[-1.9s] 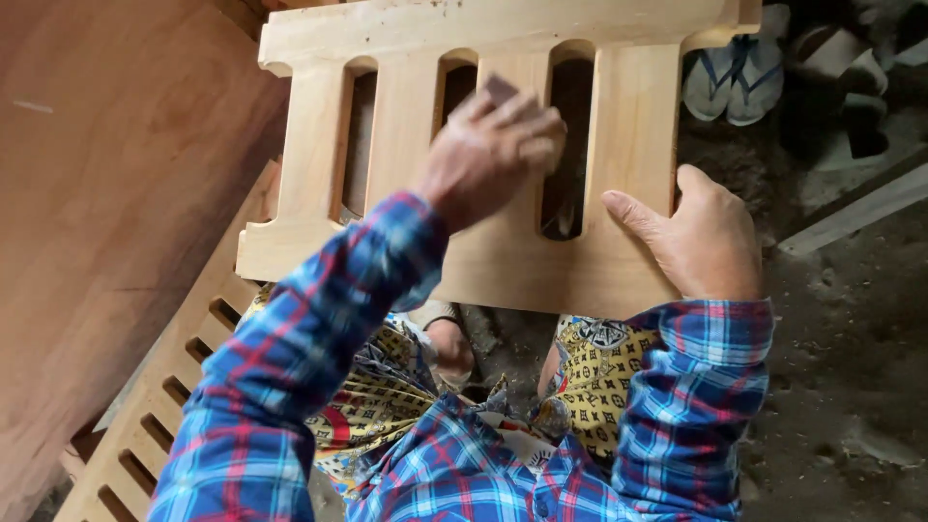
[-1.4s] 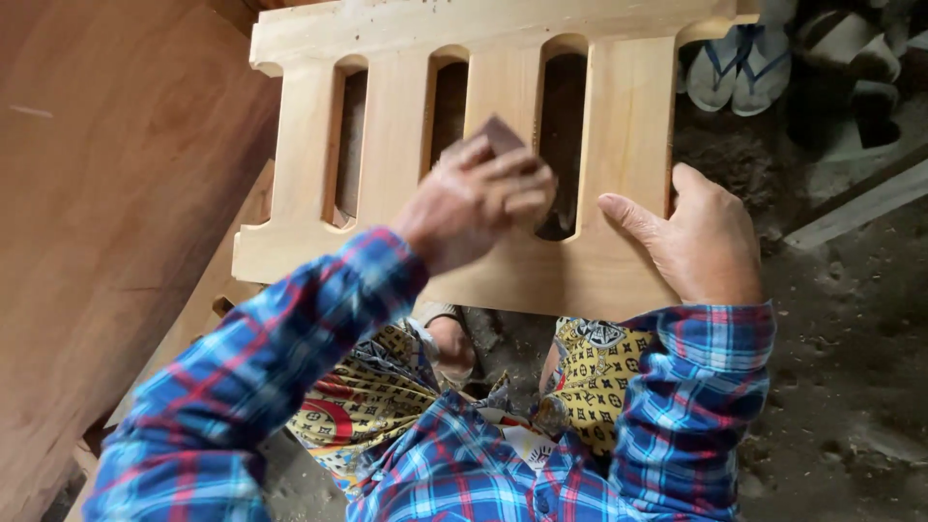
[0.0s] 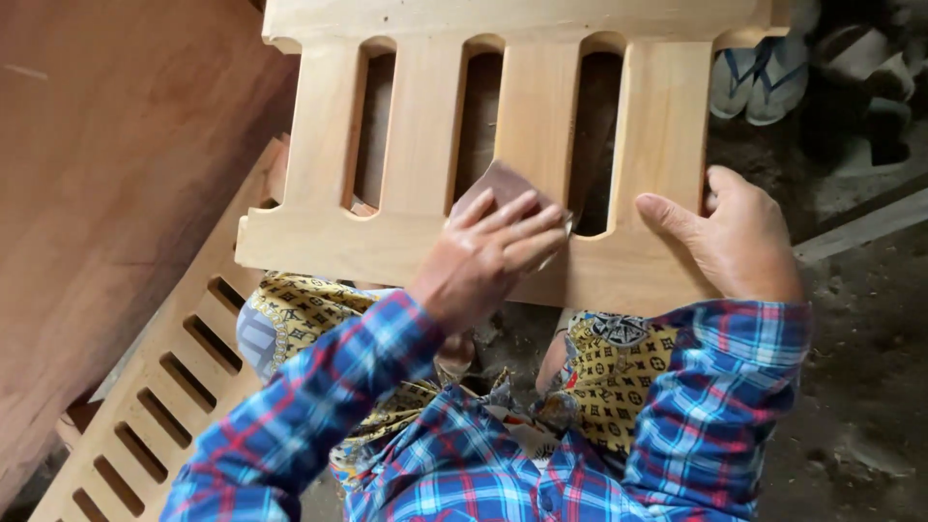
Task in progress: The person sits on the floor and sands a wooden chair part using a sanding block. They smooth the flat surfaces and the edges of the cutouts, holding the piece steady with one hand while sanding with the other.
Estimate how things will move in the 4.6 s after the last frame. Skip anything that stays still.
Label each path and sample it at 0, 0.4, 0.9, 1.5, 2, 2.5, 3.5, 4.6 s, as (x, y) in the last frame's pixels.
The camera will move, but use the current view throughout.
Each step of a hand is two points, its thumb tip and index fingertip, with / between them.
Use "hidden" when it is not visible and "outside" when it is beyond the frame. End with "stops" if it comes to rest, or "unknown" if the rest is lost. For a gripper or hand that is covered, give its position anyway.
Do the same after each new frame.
wooden chair panel with three slots: (486, 133) (481, 133) (485, 132) (481, 130) (449, 140) (449, 140) (446, 140) (406, 144)
folded reddish sandpaper: (508, 200) (511, 82) (517, 138) (492, 235) (502, 269) (550, 128) (496, 208) (482, 171)
left hand: (524, 263)/(568, 231) (566, 120)/(575, 99) (535, 172)/(577, 161) (535, 280)/(552, 263) (480, 282)/(494, 257) (437, 284)/(418, 208) (391, 162)/(373, 117) (326, 148)/(289, 105)
right hand: (637, 200)/(683, 211) (636, 196)/(678, 208) (641, 200)/(675, 200) (629, 197)/(666, 200) (517, 297)/(530, 226) (552, 129)/(561, 169) (462, 214)/(514, 144) (445, 168)/(498, 118)

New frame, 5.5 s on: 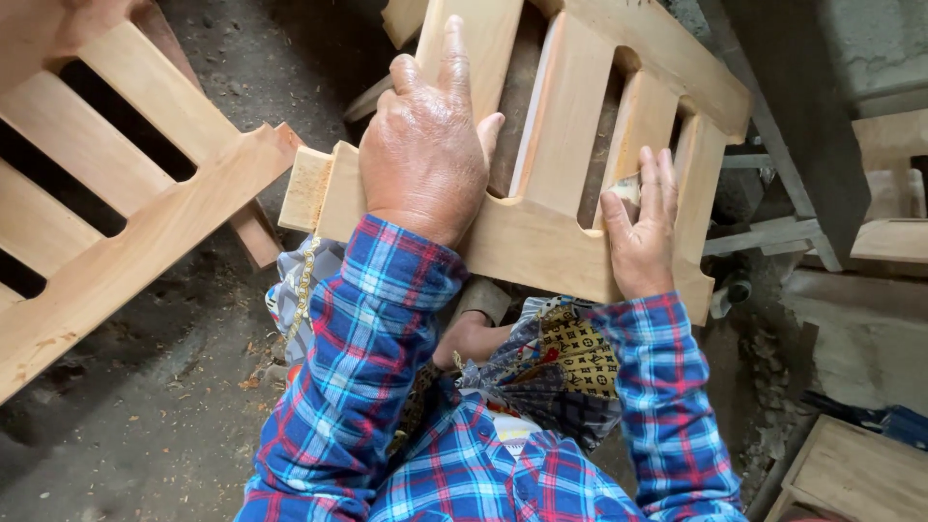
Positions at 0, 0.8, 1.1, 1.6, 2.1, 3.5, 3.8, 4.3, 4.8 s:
wooden chair panel with three slots: (580, 142) (588, 143) (591, 149) (600, 142) (591, 149) (591, 151) (594, 146) (596, 150) (598, 153)
folded reddish sandpaper: (626, 197) (641, 165) (655, 109) (647, 154) (639, 229) (632, 215) (652, 141) (638, 230) (652, 110)
left hand: (502, 121)/(449, 21) (513, 128)/(472, 30) (512, 131)/(464, 29) (516, 134)/(475, 33) (517, 136)/(470, 30) (516, 138)/(470, 30) (519, 139)/(478, 33) (516, 142)/(477, 31) (513, 145)/(475, 33)
right hand: (610, 192)/(645, 151) (617, 163)/(667, 127) (635, 105)/(691, 74) (623, 148)/(688, 107) (614, 225)/(668, 190) (609, 208)/(666, 174) (627, 133)/(699, 90) (618, 224)/(666, 190) (632, 106)/(689, 65)

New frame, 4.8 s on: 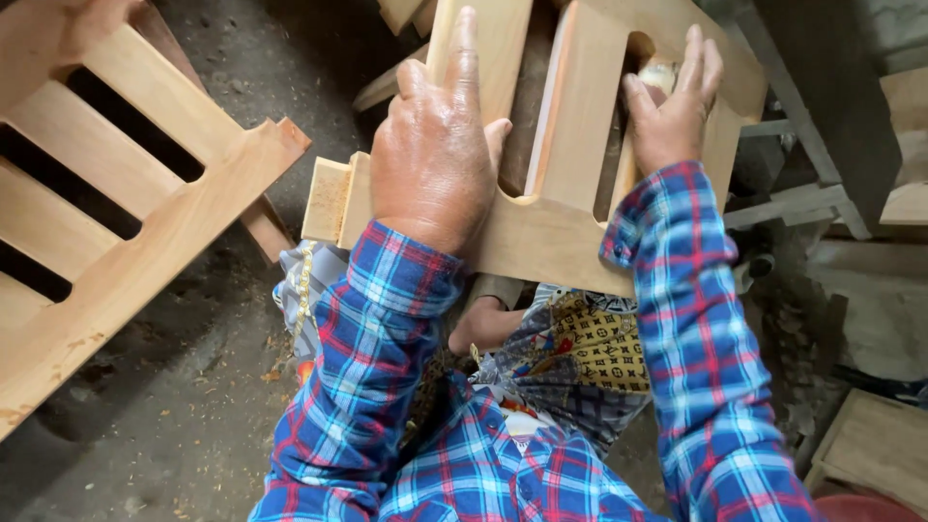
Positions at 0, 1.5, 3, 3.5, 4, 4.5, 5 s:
folded reddish sandpaper: (655, 81) (655, 79) (660, 140) (648, 176) (664, 163) (654, 171) (660, 125)
left hand: (508, 127)/(459, 12) (500, 130)/(452, 13) (508, 124)/(463, 24) (511, 130)/(466, 27) (513, 129)/(467, 28) (514, 131)/(467, 29) (513, 133)/(466, 36)
right hand: (634, 78)/(694, 30) (630, 73)/(712, 23) (645, 167)/(667, 127) (628, 191)/(656, 167) (651, 179)/(669, 150) (636, 176)/(657, 159) (638, 122)/(665, 119)

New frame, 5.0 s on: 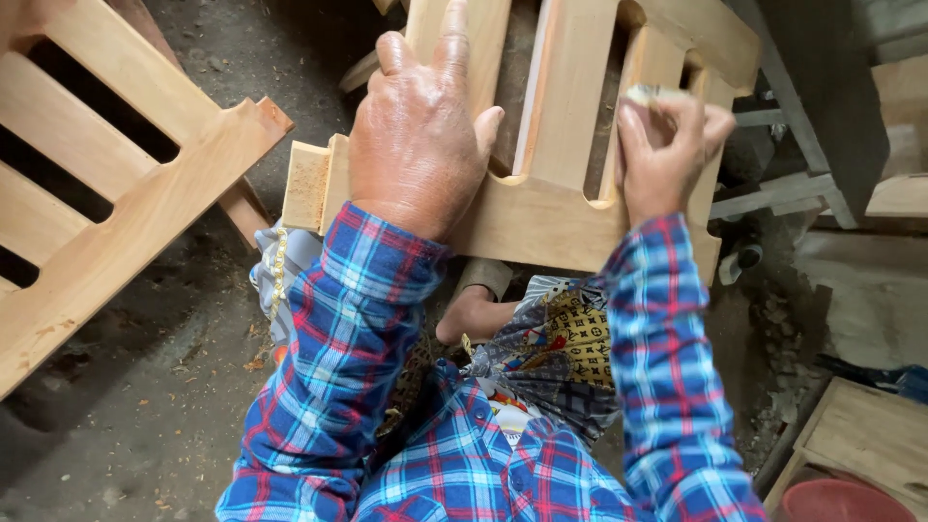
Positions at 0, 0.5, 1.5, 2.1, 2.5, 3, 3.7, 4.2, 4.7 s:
folded reddish sandpaper: (650, 113) (643, 129) (664, 50) (652, 83) (640, 162) (653, 104) (655, 95) (657, 57) (641, 171)
left hand: (499, 117)/(450, 13) (498, 118)/(448, 1) (501, 117)/(455, 2) (502, 117)/(447, 4) (499, 114)/outside (502, 119)/outside (499, 115)/outside (502, 118)/outside (508, 113)/outside
right hand: (627, 109)/(654, 107) (623, 123)/(648, 122) (638, 46)/(665, 45) (617, 99)/(657, 86) (612, 181)/(641, 164) (623, 115)/(651, 113) (627, 108)/(651, 108) (629, 72)/(662, 62) (611, 194)/(642, 181)

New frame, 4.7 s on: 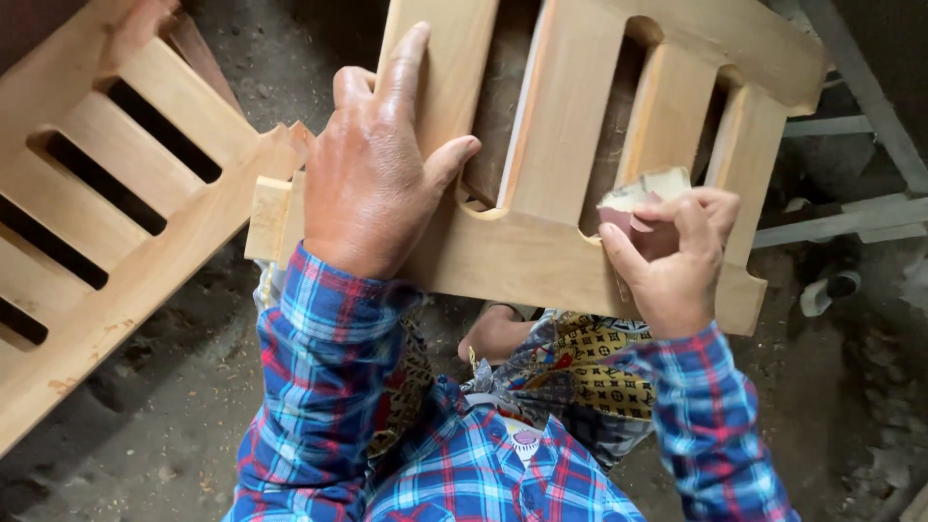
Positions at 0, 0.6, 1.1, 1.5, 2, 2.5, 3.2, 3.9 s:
wooden chair panel with three slots: (594, 128) (613, 134) (643, 144) (643, 144) (602, 131) (588, 133) (568, 134) (564, 149)
folded reddish sandpaper: (642, 206) (751, 163) (706, 257) (606, 213) (617, 234) (598, 226) (652, 109) (661, 111)
left hand: (475, 150)/(414, 26) (528, 157)/(500, 33) (745, 359)/(742, 242) (609, 228)/(611, 175) (613, 244)/(639, 193) (604, 254)/(634, 202) (644, 135)/(667, 92) (645, 141)/(672, 109)
right hand: (609, 229)/(642, 218) (751, 146)/(770, 138) (709, 278)/(699, 216) (813, 235)/(821, 224) (743, 223)/(756, 195) (721, 282)/(719, 240) (678, 248)/(708, 234) (677, 260)/(706, 241)

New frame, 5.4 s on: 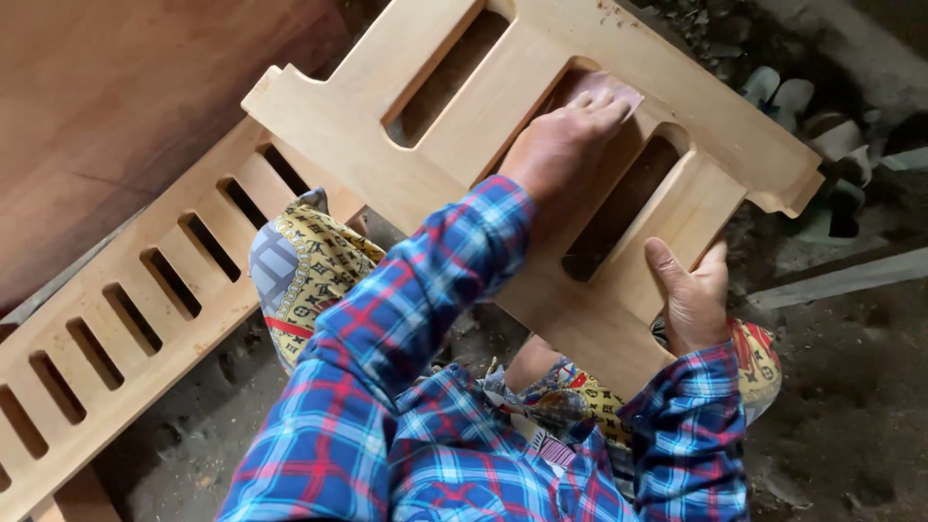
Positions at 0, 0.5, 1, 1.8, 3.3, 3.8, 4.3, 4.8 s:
wooden chair panel with three slots: (539, 138) (540, 135) (538, 135) (533, 135) (534, 138) (534, 137) (523, 147) (486, 120)
folded reddish sandpaper: (606, 99) (564, 131) (555, 165) (564, 152) (558, 160) (547, 180) (580, 156) (570, 258)
left hand: (593, 138)/(634, 98) (593, 181)/(610, 135) (551, 210)/(573, 169) (536, 181)/(579, 133) (544, 205)/(567, 168) (528, 225)/(563, 196) (567, 200)/(597, 173) (546, 305)/(579, 288)
right hand: (655, 243)/(685, 225) (646, 233)/(687, 221) (646, 235)/(686, 218) (654, 238)/(687, 214) (641, 230)/(683, 218) (641, 229)/(685, 214) (650, 238)/(682, 214) (644, 181)/(667, 165)

